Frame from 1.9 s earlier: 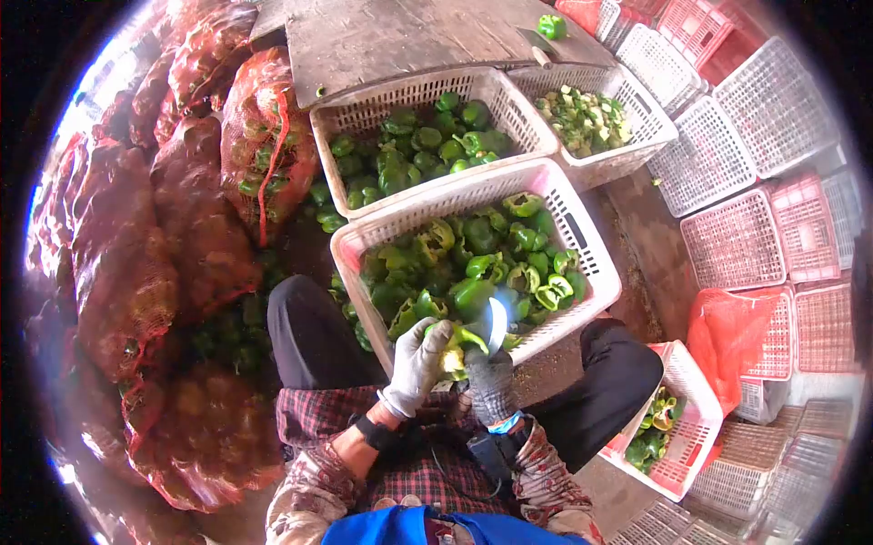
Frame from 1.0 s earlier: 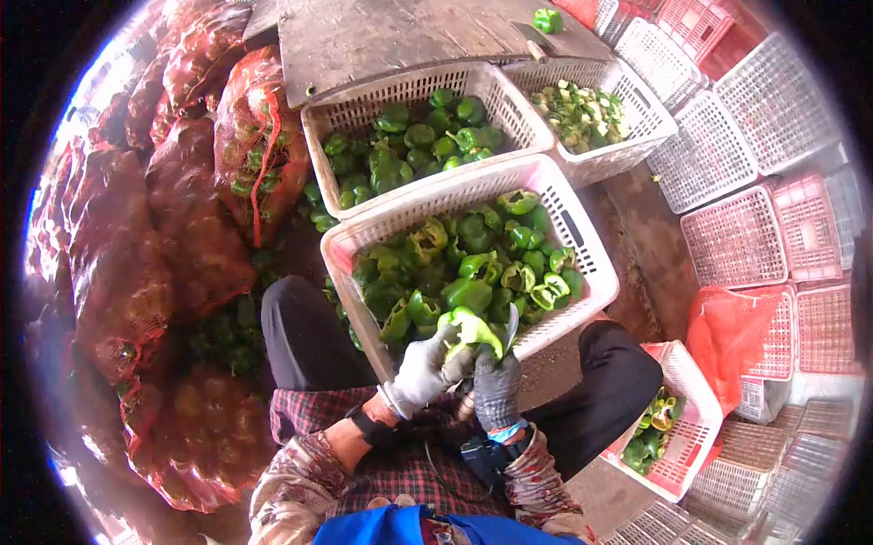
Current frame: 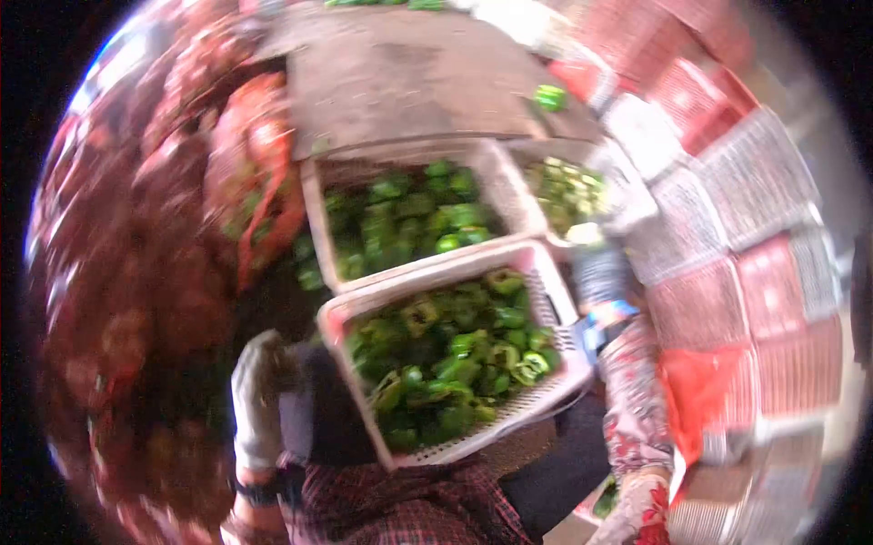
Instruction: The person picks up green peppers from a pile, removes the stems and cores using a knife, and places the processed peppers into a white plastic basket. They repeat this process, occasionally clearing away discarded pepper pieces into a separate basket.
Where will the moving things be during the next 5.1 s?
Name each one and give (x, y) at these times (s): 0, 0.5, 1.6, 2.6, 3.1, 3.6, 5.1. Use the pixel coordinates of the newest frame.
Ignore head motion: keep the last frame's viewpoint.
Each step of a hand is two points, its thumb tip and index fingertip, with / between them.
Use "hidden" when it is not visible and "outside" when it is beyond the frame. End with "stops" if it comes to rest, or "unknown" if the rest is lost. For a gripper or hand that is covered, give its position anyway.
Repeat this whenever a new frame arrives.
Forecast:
curved knife with wooden handle: (500, 405) (509, 415) (376, 371) (463, 418) (495, 428) hidden (579, 407)
green bell pepper: hidden hidden (211, 386) (439, 399) (397, 381) (446, 438) (560, 394)
left hand: (270, 358)/(286, 345) (239, 418)/(232, 410) (214, 416)/(199, 358) (456, 422)/(420, 374) (399, 399)/(373, 359) (457, 467)/(445, 433) (458, 385)/(467, 385)
right hand: (560, 240)/(566, 229) (505, 356)/(507, 349) (371, 399)/(367, 376) (458, 443)/(469, 447) (474, 457)/(477, 424) (421, 466)/(422, 419) (548, 409)/(573, 380)

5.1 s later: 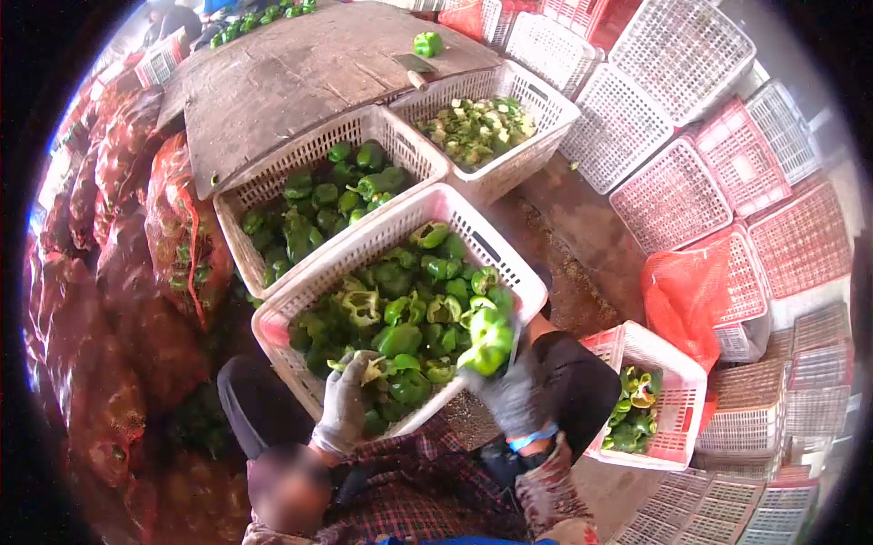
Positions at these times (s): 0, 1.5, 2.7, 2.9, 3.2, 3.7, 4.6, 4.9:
curved knife with wooden handle: (516, 347) (498, 332) (372, 449) (272, 413) (282, 375) (403, 377) (420, 396) (418, 400)
green bell pepper: hidden hidden (228, 440) (185, 455) (232, 413) (333, 372) (382, 387) (395, 426)
left hand: (363, 357)/(377, 355) (154, 417)/(158, 408) (226, 437)/(219, 436) (168, 459)/(181, 434) (139, 422)/(188, 365) (356, 400)/(297, 337) (386, 420)/(362, 362) (406, 452)/(389, 401)
right hand: (472, 358)/(503, 318) (487, 318)/(486, 305) (354, 443)/(354, 435) (275, 437)/(267, 419) (259, 405)/(268, 360) (398, 402)/(400, 393) (375, 430)/(387, 363) (394, 461)/(401, 402)

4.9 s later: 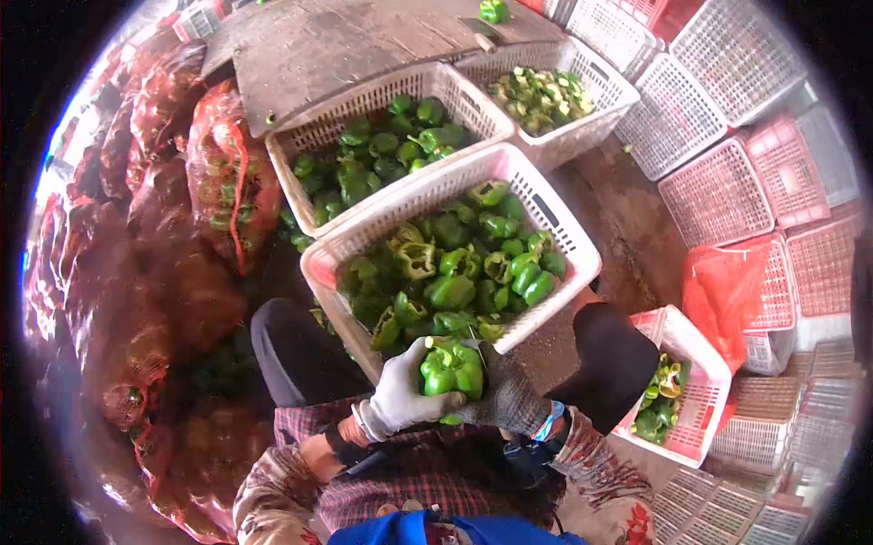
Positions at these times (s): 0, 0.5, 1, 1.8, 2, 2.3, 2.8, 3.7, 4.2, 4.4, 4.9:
curved knife with wooden handle: (477, 347) (489, 363) (504, 206) (454, 300) (445, 317) (442, 333) (577, 174) (560, 289) (512, 300) (330, 322) (396, 311)
green bell pepper: (452, 372) (458, 403) (403, 289) (421, 303) (428, 338) (436, 349) hidden hidden hidden hidden hidden
green bell pepper: hidden hidden hidden hidden hidden hidden hidden (285, 390) (273, 361) (188, 368) (333, 311)
left hand: (460, 400)/(448, 345) (435, 399)/(459, 377) (412, 308)/(394, 262) (425, 312)/(402, 282) (425, 325)/(434, 301) (420, 311)/(453, 306) (384, 288)/(383, 259) (279, 418)/(266, 410) (290, 373)/(273, 360) (196, 373)/(194, 341) (323, 328)/(345, 262)
right hand: (445, 409)/(459, 348) (494, 419)/(469, 368) (490, 232)/(499, 198) (424, 330)/(436, 289) (421, 347)/(421, 327) (443, 358)/(444, 319) (540, 195)/(553, 184) (547, 293)/(550, 287) (504, 310)/(504, 306) (328, 341)/(322, 306) (401, 348)/(405, 344)

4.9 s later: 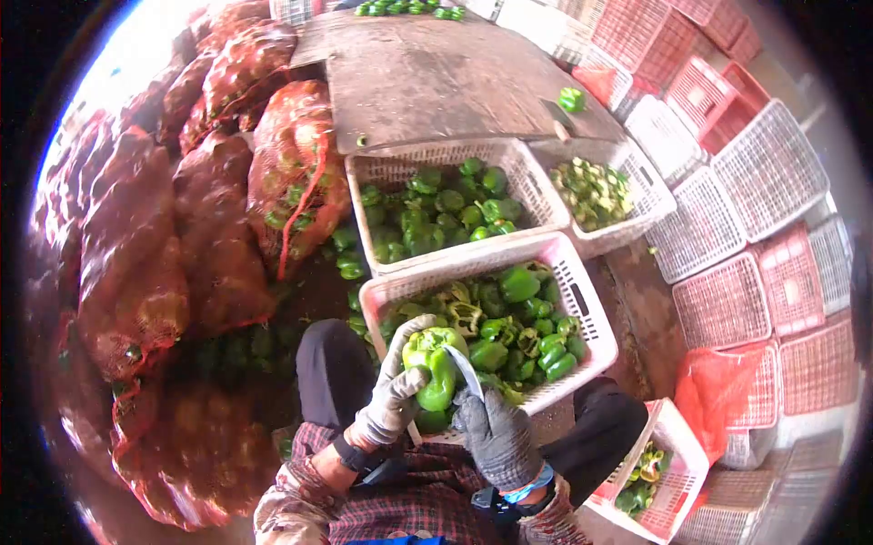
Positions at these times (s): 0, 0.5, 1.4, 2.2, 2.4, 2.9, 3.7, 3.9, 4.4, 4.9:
curved knife with wooden handle: (467, 373) (536, 362) (553, 359) (545, 370) (549, 382) (452, 349) (504, 395) (509, 407) (366, 394) (485, 388)
green bell pepper: (435, 365) (509, 377) (538, 373) (524, 382) (518, 390) hidden hidden hidden hidden hidden
green bell pepper: hidden hidden hidden hidden hidden hidden hidden hidden (276, 393) (464, 367)
left hand: (421, 377)/(432, 320) (482, 349)/(512, 335) (504, 339)/(498, 320) (514, 402)/(514, 381) (498, 391)/(495, 373) (454, 361)/(474, 355) (304, 452)/(288, 440) (310, 453)/(294, 436) (235, 391)/(272, 356) (481, 391)/(450, 328)
right hand: (466, 405)/(466, 402) (515, 393)/(517, 371) (514, 392)/(535, 358) (524, 390)/(526, 368) (510, 396)/(533, 362) (456, 379)/(449, 348) (505, 371)/(506, 361) (495, 396)/(500, 396) (384, 405)/(370, 390) (481, 412)/(488, 416)

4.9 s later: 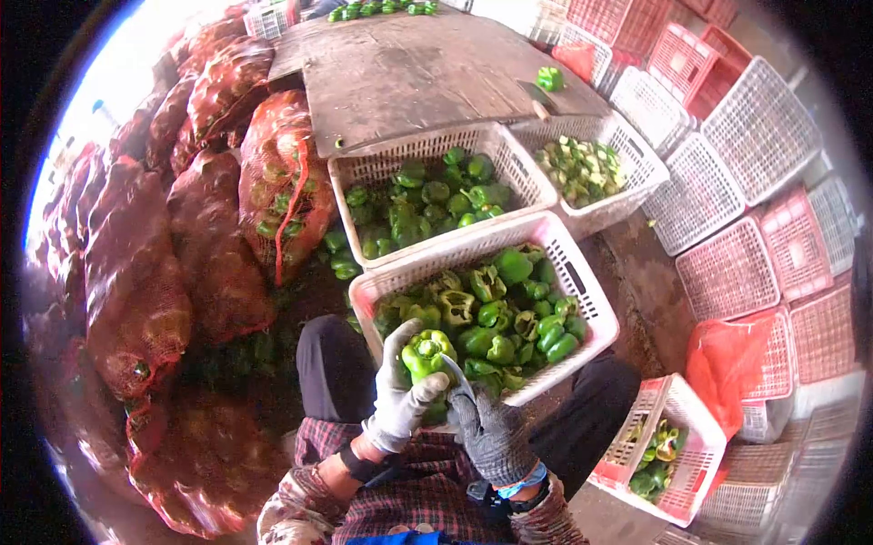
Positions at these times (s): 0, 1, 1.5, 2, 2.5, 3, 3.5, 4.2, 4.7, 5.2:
curved knife with wooden handle: (458, 379) (506, 377) (520, 372) (504, 364) (484, 370) (499, 382) (549, 344) (453, 426) (468, 432) (476, 416)
green bell pepper: (428, 358) (487, 397) (485, 377) (479, 365) (477, 377) (459, 388) hidden hidden hidden hidden
left hand: (442, 382)/(416, 320) (495, 405)/(490, 382) (445, 343)/(489, 357) (480, 386)/(475, 343) (477, 367)/(484, 362) (452, 359)/(471, 362) (445, 415)/(451, 392) (314, 456)/(303, 447) (349, 441)/(347, 419) (298, 426)/(292, 419)
right hand: (455, 403)/(463, 407) (485, 410)/(493, 365) (519, 386)/(508, 372) (493, 373)/(496, 349) (472, 389)/(481, 375) (503, 372)/(489, 367) (545, 331)/(537, 324) (443, 404)/(449, 401) (451, 409)/(457, 408) (459, 397)/(465, 398)

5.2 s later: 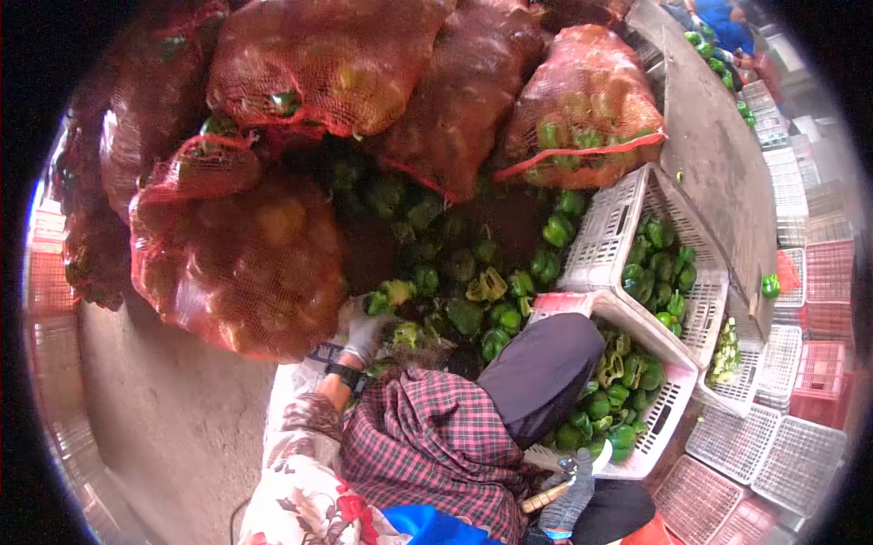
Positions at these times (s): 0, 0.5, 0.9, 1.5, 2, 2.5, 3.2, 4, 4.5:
curved knife with wooden handle: (578, 474) (644, 452) (650, 456) (624, 457) (632, 466) (642, 473) (634, 461) (623, 463) (719, 458)
green bell pepper: (387, 297) (601, 367) (639, 440) (605, 454) (612, 475) (631, 460) (629, 450) (621, 450) hidden
left hand: (391, 318)/(384, 299) (586, 405)/(606, 344) (609, 461)/(658, 421) (635, 449)/(634, 434) (646, 465)/(647, 458) (647, 445)/(644, 437) (632, 458)/(632, 443) (628, 446)/(615, 448) (643, 401)/(641, 377)
right hand: (585, 455)/(579, 453) (627, 453)/(634, 435) (642, 453)/(642, 437) (614, 450)/(617, 440) (622, 465)/(615, 454) (639, 466)/(634, 455) (622, 466)/(632, 453) (610, 460)/(614, 451) (723, 438)/(714, 431)

